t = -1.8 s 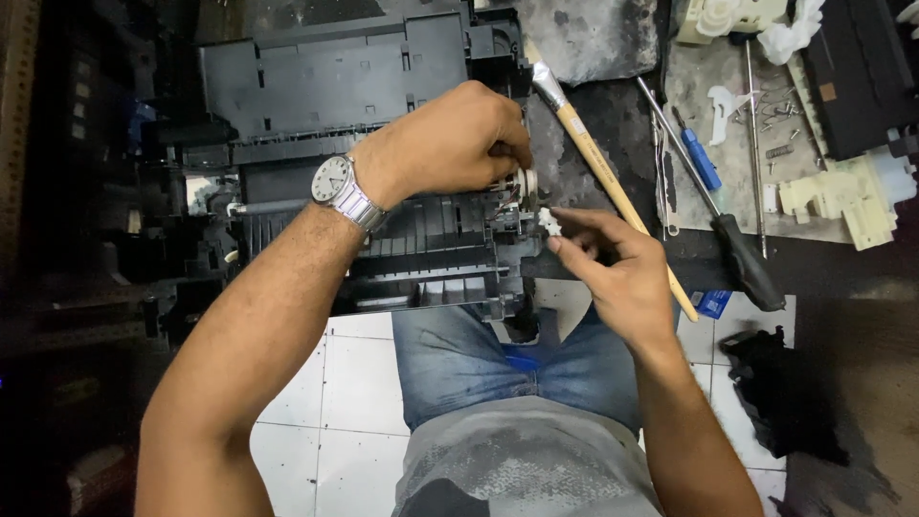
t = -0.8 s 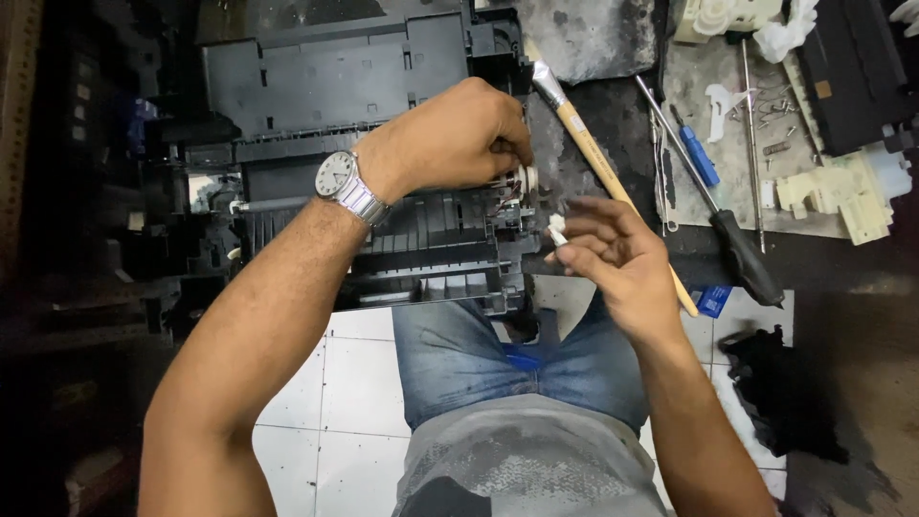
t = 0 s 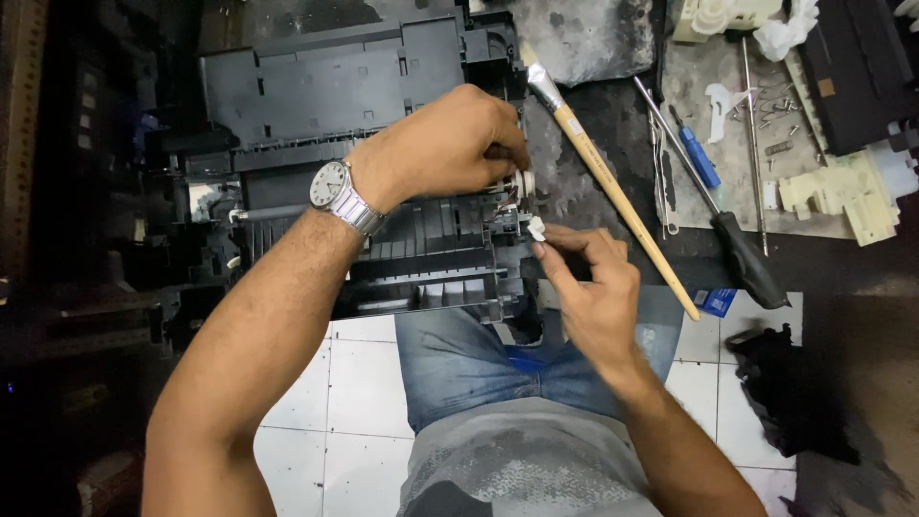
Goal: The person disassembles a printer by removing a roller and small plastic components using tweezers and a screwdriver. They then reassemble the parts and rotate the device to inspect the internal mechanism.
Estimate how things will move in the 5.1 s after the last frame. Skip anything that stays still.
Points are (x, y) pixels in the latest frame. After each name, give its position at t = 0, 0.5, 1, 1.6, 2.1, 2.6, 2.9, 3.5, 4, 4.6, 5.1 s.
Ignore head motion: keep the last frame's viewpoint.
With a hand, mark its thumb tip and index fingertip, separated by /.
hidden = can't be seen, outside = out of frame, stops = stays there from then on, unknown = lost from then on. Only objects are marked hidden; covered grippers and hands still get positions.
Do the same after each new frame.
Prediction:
black printer chassis: (333, 164) (333, 164) (333, 164) (333, 164) (333, 164) (333, 164) (333, 164) (333, 164) (333, 164) (345, 183) (348, 180)
small white plastic lever: (536, 228) (532, 227) (530, 225) (526, 218) (527, 216) (526, 215) (526, 213) (525, 214) (522, 213) (524, 224) (524, 224)
left hand: (510, 163)/(526, 171) (511, 163)/(525, 171) (510, 162)/(527, 170) (508, 159)/(525, 169) (511, 163)/(525, 168) (510, 162)/(524, 169) (510, 162)/(525, 170) (508, 163)/(523, 171) (507, 159)/(524, 163) (489, 380)/(454, 378) (522, 291)/(475, 299)
right hand: (540, 249)/(544, 242) (535, 247)/(538, 248) (532, 244)/(536, 243) (517, 241)/(539, 225) (530, 238)/(534, 221) (529, 231)/(537, 210) (532, 226)/(539, 206) (527, 229)/(533, 212) (525, 230)/(551, 173) (526, 240)/(541, 125) (532, 232)/(522, 53)

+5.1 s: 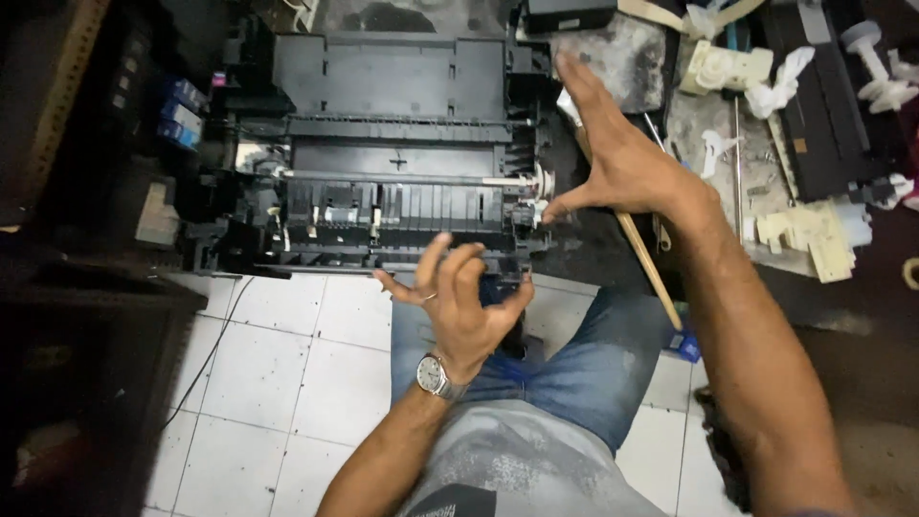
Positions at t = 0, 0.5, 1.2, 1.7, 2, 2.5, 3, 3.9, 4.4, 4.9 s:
black printer chassis: (382, 158) (377, 165) (409, 120) (385, 117) (386, 127) (382, 118) (373, 106) (372, 90) stops
small white plastic lever: (540, 210) (523, 249) (468, 214) (440, 207) (428, 233) (438, 222) (401, 221) (388, 194) (377, 192) (367, 198)
left hand: (529, 270)/(487, 271) (472, 295)/(441, 290) (271, 195)/(258, 207) (301, 183)/(171, 102) (434, 246)/(58, 57) (422, 225)/(109, 38) (395, 216)/(114, 38) (395, 194)/outside (392, 193)/outside (384, 184)/(188, 17)
right hand: (544, 220)/(561, 63) (530, 252)/(535, 81) (491, 229)/(550, 11) (460, 220)/(562, 108) (458, 236)/(551, 118) (460, 195)/(536, 110) (518, 229)/(495, 69) (473, 219)/(492, 42) (466, 217)/(492, 42) (466, 194)/(492, 41)

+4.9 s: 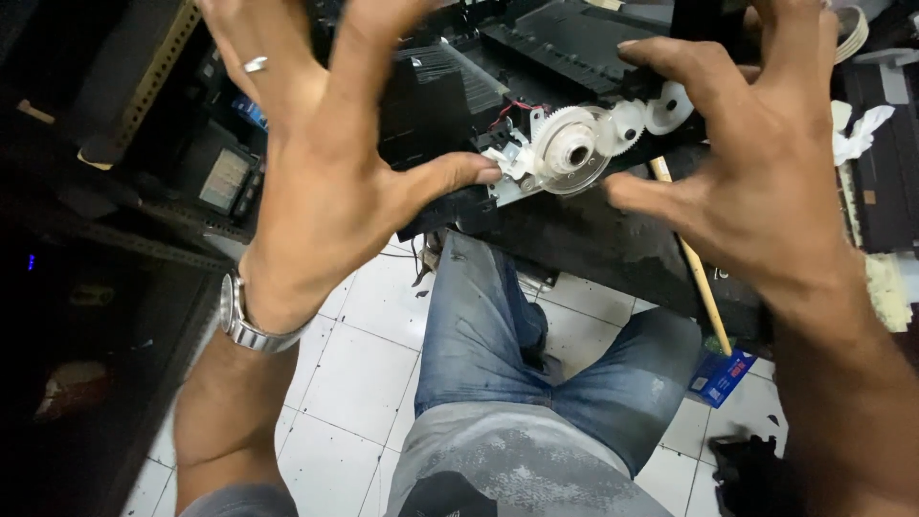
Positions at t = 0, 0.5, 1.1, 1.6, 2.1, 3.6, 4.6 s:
black printer chassis: (500, 78) (490, 80) (489, 71) (483, 70) (481, 67) (472, 60) (498, 101)
small white plastic lever: (513, 161) (515, 169) (506, 164) (499, 160) (506, 157) (499, 154) (519, 222)
left hand: (522, 154)/outside (507, 151)/(493, 167) (499, 263)/(489, 149) (492, 209)/(480, 153) (503, 199)/(489, 149) (489, 214)/(475, 155) (500, 267)/(493, 220)
right hand: (576, 179)/(634, 44) (572, 186)/(617, 61) (589, 158)/(575, 99) (589, 156)/(577, 90) (604, 164)/(595, 63) (596, 167)/(594, 74) (592, 218)/(603, 158)

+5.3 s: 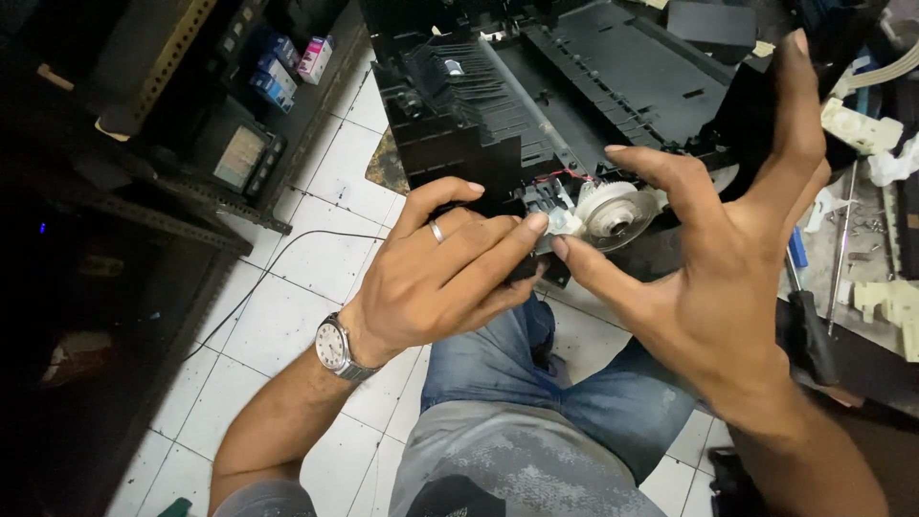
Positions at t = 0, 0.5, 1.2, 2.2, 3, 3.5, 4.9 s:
black printer chassis: (546, 98) (542, 95) (540, 94) (536, 87) (540, 62) (548, 56) (556, 99)
small white plastic lever: (564, 221) (557, 225) (547, 224) (540, 218) (555, 175) (565, 170) (553, 232)
left hand: (541, 277)/(536, 220) (534, 264)/(534, 227) (529, 259)/(528, 220) (518, 245)/(522, 213) (529, 206)/(535, 169) (535, 193)/(549, 159) (532, 260)/(536, 229)
right hand: (561, 223)/(605, 155) (555, 220)/(606, 151) (544, 234)/(591, 170) (546, 249)/(596, 171) (565, 195)/(634, 120) (567, 186)/(658, 111) (548, 248)/(615, 196)

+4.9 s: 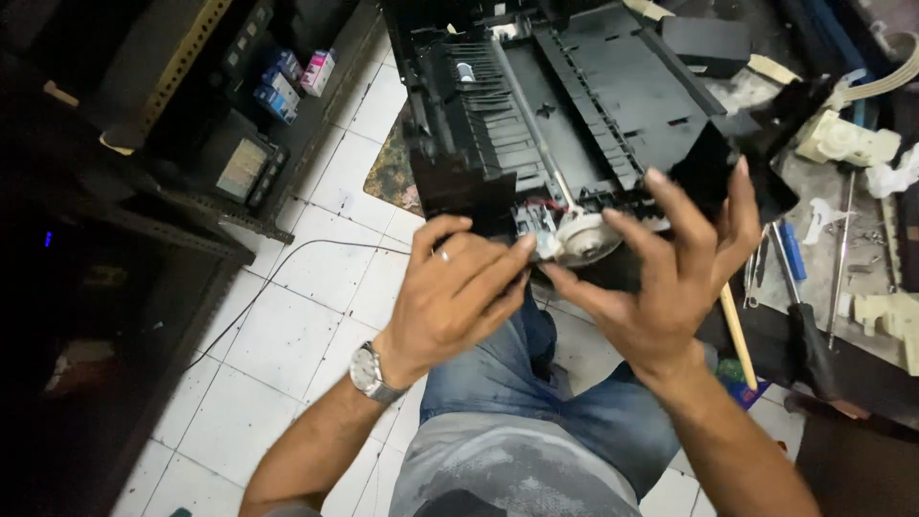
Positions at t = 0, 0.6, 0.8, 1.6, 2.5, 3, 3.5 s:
black printer chassis: (549, 111) (542, 149) (542, 149) (539, 146) (543, 144) stops
small white plastic lever: (547, 243) (534, 281) (535, 283) (532, 282) (535, 282) (532, 284) (540, 283)
left hand: (526, 271)/(529, 240) (516, 304)/(524, 288) (515, 303)/(523, 290) (519, 287)/(513, 279) stops
right hand: (542, 259)/(609, 207) (531, 293)/(578, 271) (532, 291)/(577, 274) (534, 288)/(573, 274) (609, 316)/(626, 303) (908, 298)/outside (868, 278)/(869, 254)

